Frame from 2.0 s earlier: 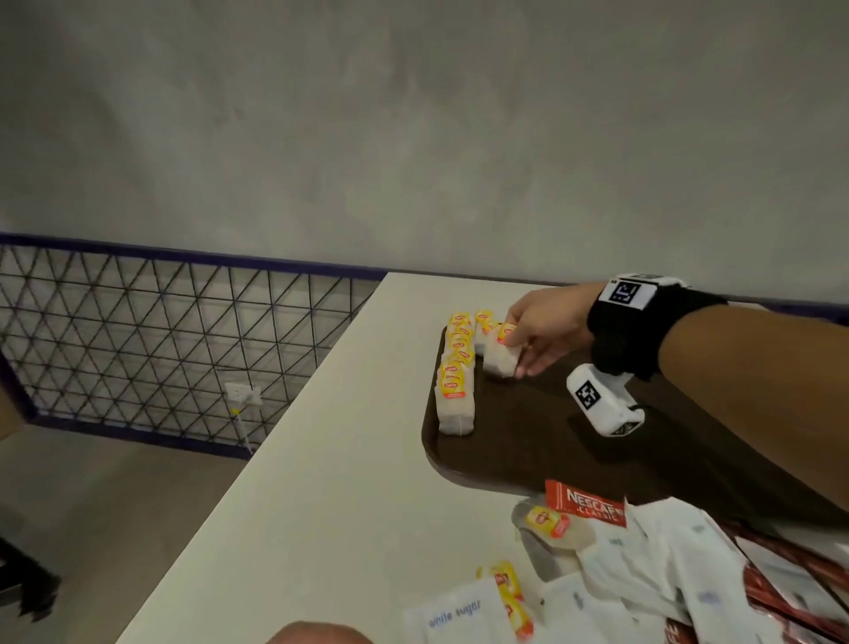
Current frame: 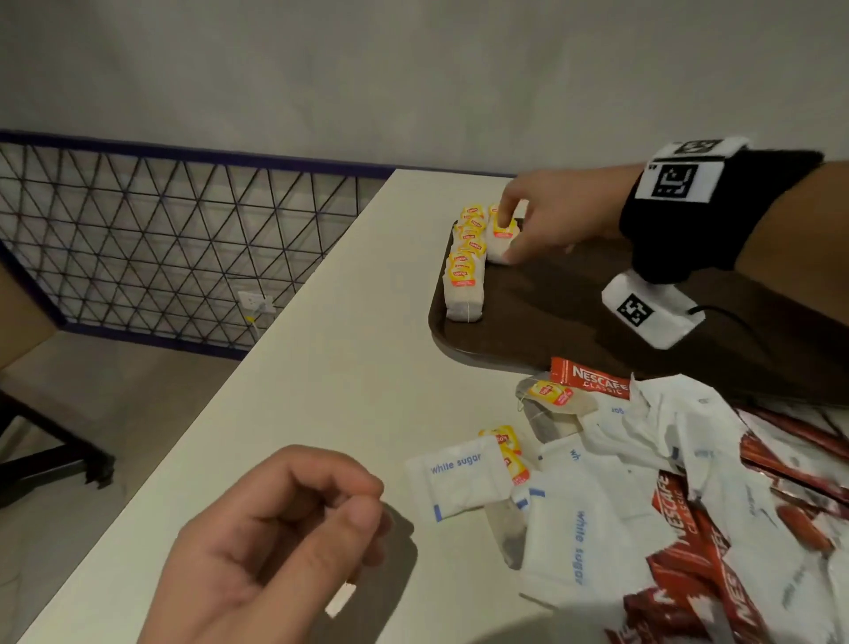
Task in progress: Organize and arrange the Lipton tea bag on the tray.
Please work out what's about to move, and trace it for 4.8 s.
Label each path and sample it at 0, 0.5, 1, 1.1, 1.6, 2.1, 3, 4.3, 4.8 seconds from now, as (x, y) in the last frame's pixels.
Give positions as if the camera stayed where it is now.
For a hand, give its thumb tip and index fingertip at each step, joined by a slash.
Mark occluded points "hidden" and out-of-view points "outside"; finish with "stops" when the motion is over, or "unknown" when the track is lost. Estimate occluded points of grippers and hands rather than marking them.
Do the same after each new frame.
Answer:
Lipton tea bag: (558, 397) (545, 382) (530, 390) (527, 392) (511, 400) (505, 400) (587, 560) outside outside
Lipton tea bag: hidden hidden hidden hidden hidden hidden (567, 625) outside hidden
left hand: (406, 614)/(380, 534) (383, 512)/(391, 539) (388, 519)/(403, 545) (391, 518)/(402, 543) (390, 507)/(400, 535) (381, 499)/(394, 525) (583, 613)/(592, 548) outside/(633, 643) outside
right hand: (504, 262)/(505, 234) (539, 439)/(538, 406) (534, 424)/(542, 406) (544, 405)/(553, 405) (526, 436)/(548, 407) (528, 393)/(530, 396) outside/(625, 531) outside outside/(772, 598)

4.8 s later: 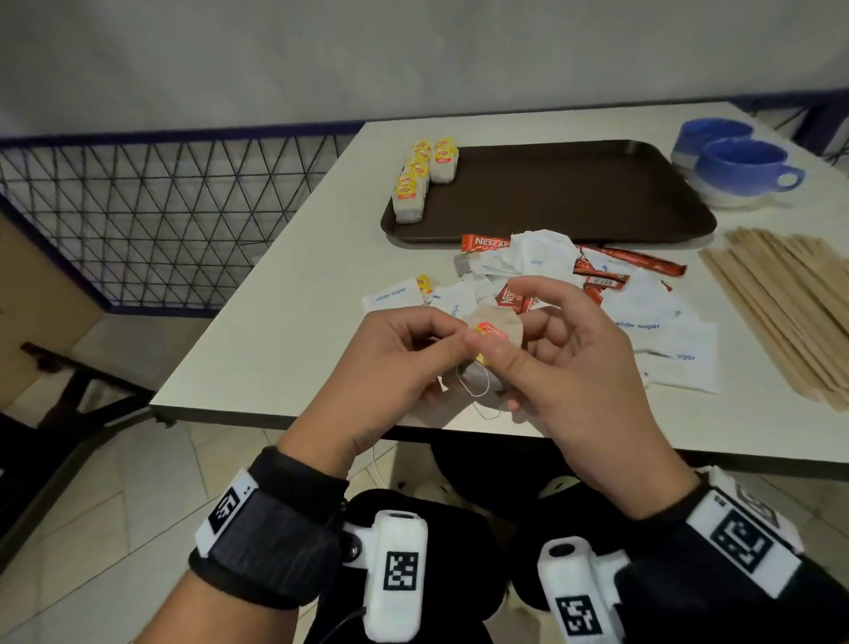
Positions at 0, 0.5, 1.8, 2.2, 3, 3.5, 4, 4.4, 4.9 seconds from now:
Lipton tea bag: (492, 339) (477, 367) (407, 307) (407, 319) (450, 369) (468, 300) (476, 338) (477, 359) (476, 365)
Lipton tea bag: hidden hidden hidden hidden hidden (441, 360) (464, 382) (466, 399) (459, 407)
left hand: (467, 338)/(469, 352) (468, 329)/(472, 345) (380, 277)/(406, 286) (381, 278)/(414, 289) (449, 323)/(461, 347) (433, 297)/(473, 330) (449, 334)/(469, 367) (456, 348)/(450, 390) (460, 363)/(459, 394)
right hand: (482, 337)/(505, 285) (487, 349)/(490, 308) (462, 410)/(450, 385) (472, 369)/(480, 349) (458, 351)/(449, 326) (486, 304)/(501, 282) (522, 299)/(516, 283) (518, 320)/(491, 307) (521, 329)/(499, 334)

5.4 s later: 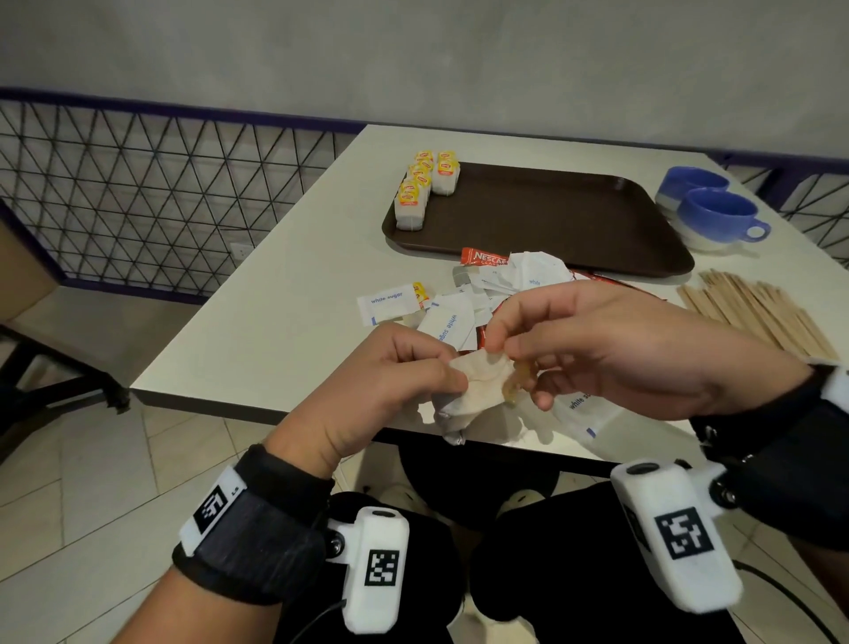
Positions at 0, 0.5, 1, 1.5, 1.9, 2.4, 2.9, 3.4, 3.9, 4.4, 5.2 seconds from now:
Lipton tea bag: (480, 381) (470, 356) (466, 352) (468, 355) (468, 382) (472, 356) (542, 348) (485, 360) (473, 358) (470, 349) (483, 367)
Lipton tea bag: (454, 422) (448, 403) (443, 402) (445, 405) (445, 414) (448, 394) (451, 335) (455, 349) (432, 339) (416, 330) (443, 337)
left hand: (461, 378)/(451, 411) (452, 359)/(441, 389) (449, 354)/(435, 392) (456, 357)/(443, 387) (465, 368)/(441, 394) (455, 349)/(445, 377) (444, 341)/(442, 330) (447, 343)/(466, 346) (457, 364)/(441, 331) (445, 340)/(440, 320) (475, 373)/(472, 355)
right hand: (506, 353)/(490, 360) (509, 400)/(483, 354) (513, 354)/(506, 356) (521, 329)/(495, 320) (484, 359)/(477, 382) (485, 360)/(488, 308) (550, 346)/(537, 308) (482, 348)/(497, 327) (490, 354)/(477, 335) (489, 347)/(502, 316) (503, 345)/(505, 340)

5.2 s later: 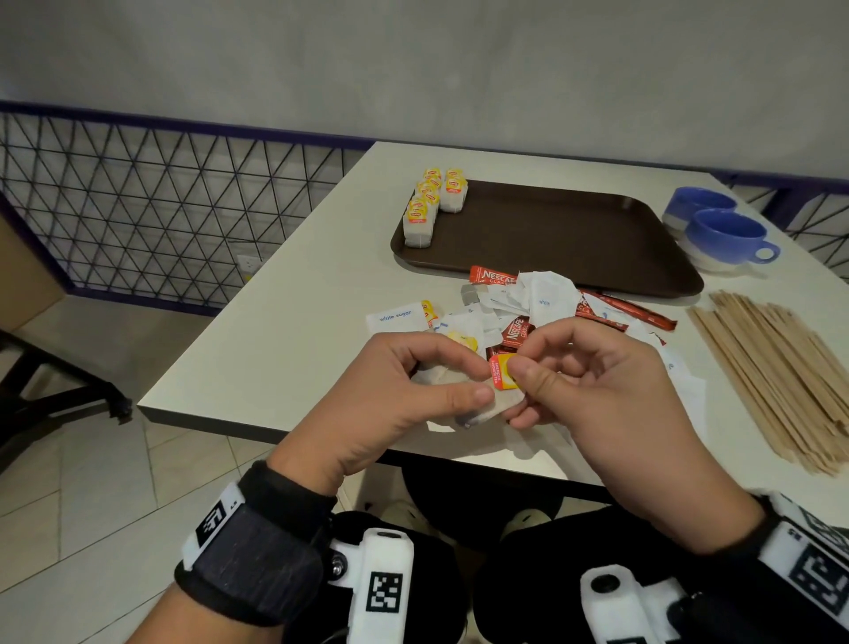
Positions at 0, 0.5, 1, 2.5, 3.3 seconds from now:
Lipton tea bag: (495, 390) (494, 392) (490, 388) (447, 362) (452, 361)
Lipton tea bag: (454, 359) (453, 358) (455, 355) (437, 371) (445, 370)
left hand: (486, 396)/(483, 377) (484, 396)/(480, 390) (485, 385)/(481, 391) (451, 345)/(445, 293) (438, 351)/(450, 292)
right hand: (515, 368)/(517, 363) (508, 376)/(504, 363) (503, 370)/(488, 354) (460, 341)/(444, 310) (449, 335)/(435, 302)

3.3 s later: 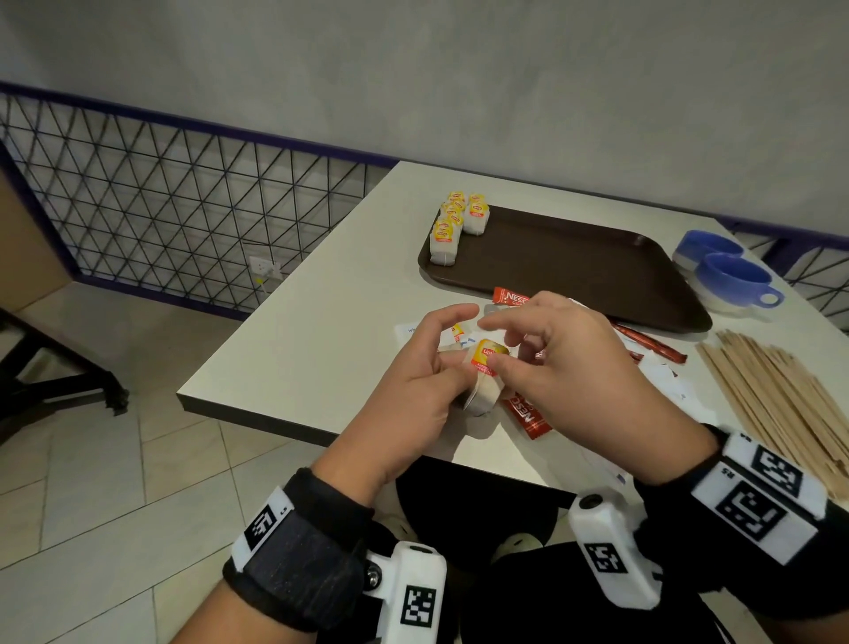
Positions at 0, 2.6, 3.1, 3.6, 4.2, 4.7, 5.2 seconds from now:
Lipton tea bag: (486, 374) (474, 225) stops
Lipton tea bag: (478, 382) (475, 220) stops
Lipton tea bag: hidden (454, 342) (454, 342) (454, 342) (441, 333) (437, 333) (454, 280)
Lipton tea bag: (453, 325) (453, 325) (453, 325) (453, 325) (434, 327) (431, 325) (443, 289)
white sugar packet: (409, 333) (409, 333) (409, 333) (433, 334) (405, 319) stops
left hand: (471, 364)/(487, 310) (398, 350)/(401, 363) (389, 344)/(407, 327) (422, 363)/(436, 352) (399, 354)/(403, 351) (397, 348)/(402, 326) (397, 334)/(404, 320)
right hand: (484, 350)/(471, 318) (478, 237)/(481, 222) (466, 276)/(463, 277) (482, 180)/(484, 185) (440, 352)/(460, 342) (438, 353)/(448, 336) (449, 284)/(458, 274)

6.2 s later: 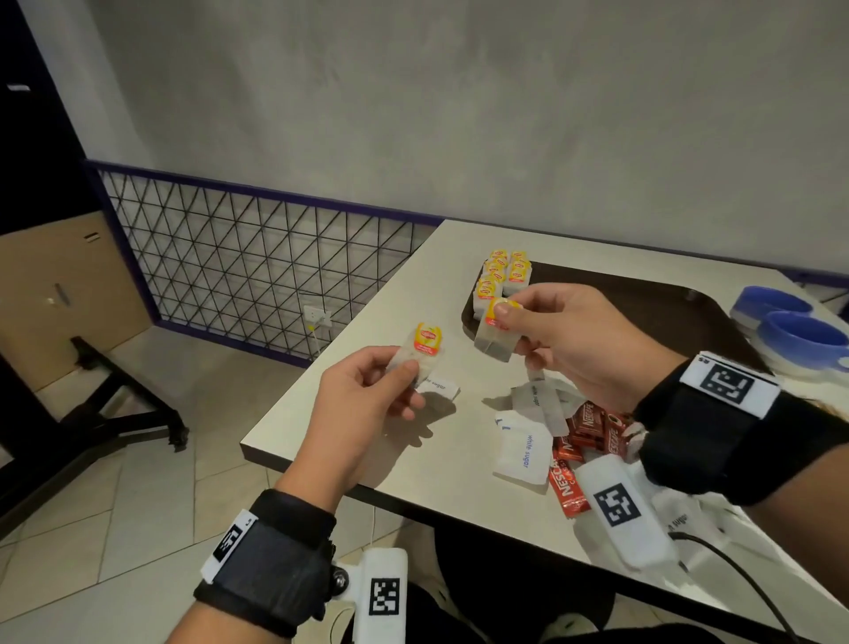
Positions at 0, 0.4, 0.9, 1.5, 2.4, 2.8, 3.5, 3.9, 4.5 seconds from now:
Lipton tea bag: (499, 331) (437, 366) (433, 369) (461, 314) (510, 289) (510, 293) (533, 288) stops
Lipton tea bag: (418, 355) (423, 369) (424, 374) (460, 319) (511, 287) (511, 289) (530, 282) stops
Lipton tea bag: hidden hidden hidden hidden (523, 351) (523, 351) (550, 366) (561, 361) (505, 365)
left hand: (413, 366)/(417, 363) (398, 353)/(426, 371) (420, 372)/(432, 366) (441, 383)/(437, 352) (452, 414)/(463, 404) (448, 409)/(457, 403) (447, 407)/(461, 404) (444, 406)/(459, 405) (494, 399)/(488, 375)
right hand: (498, 311)/(496, 321) (442, 358)/(442, 361) (442, 370)/(442, 360) (473, 328)/(475, 326) (521, 297)/(523, 293) (511, 296)/(514, 291) (544, 379)/(552, 371) (542, 372)/(548, 361) (475, 373)/(471, 360)

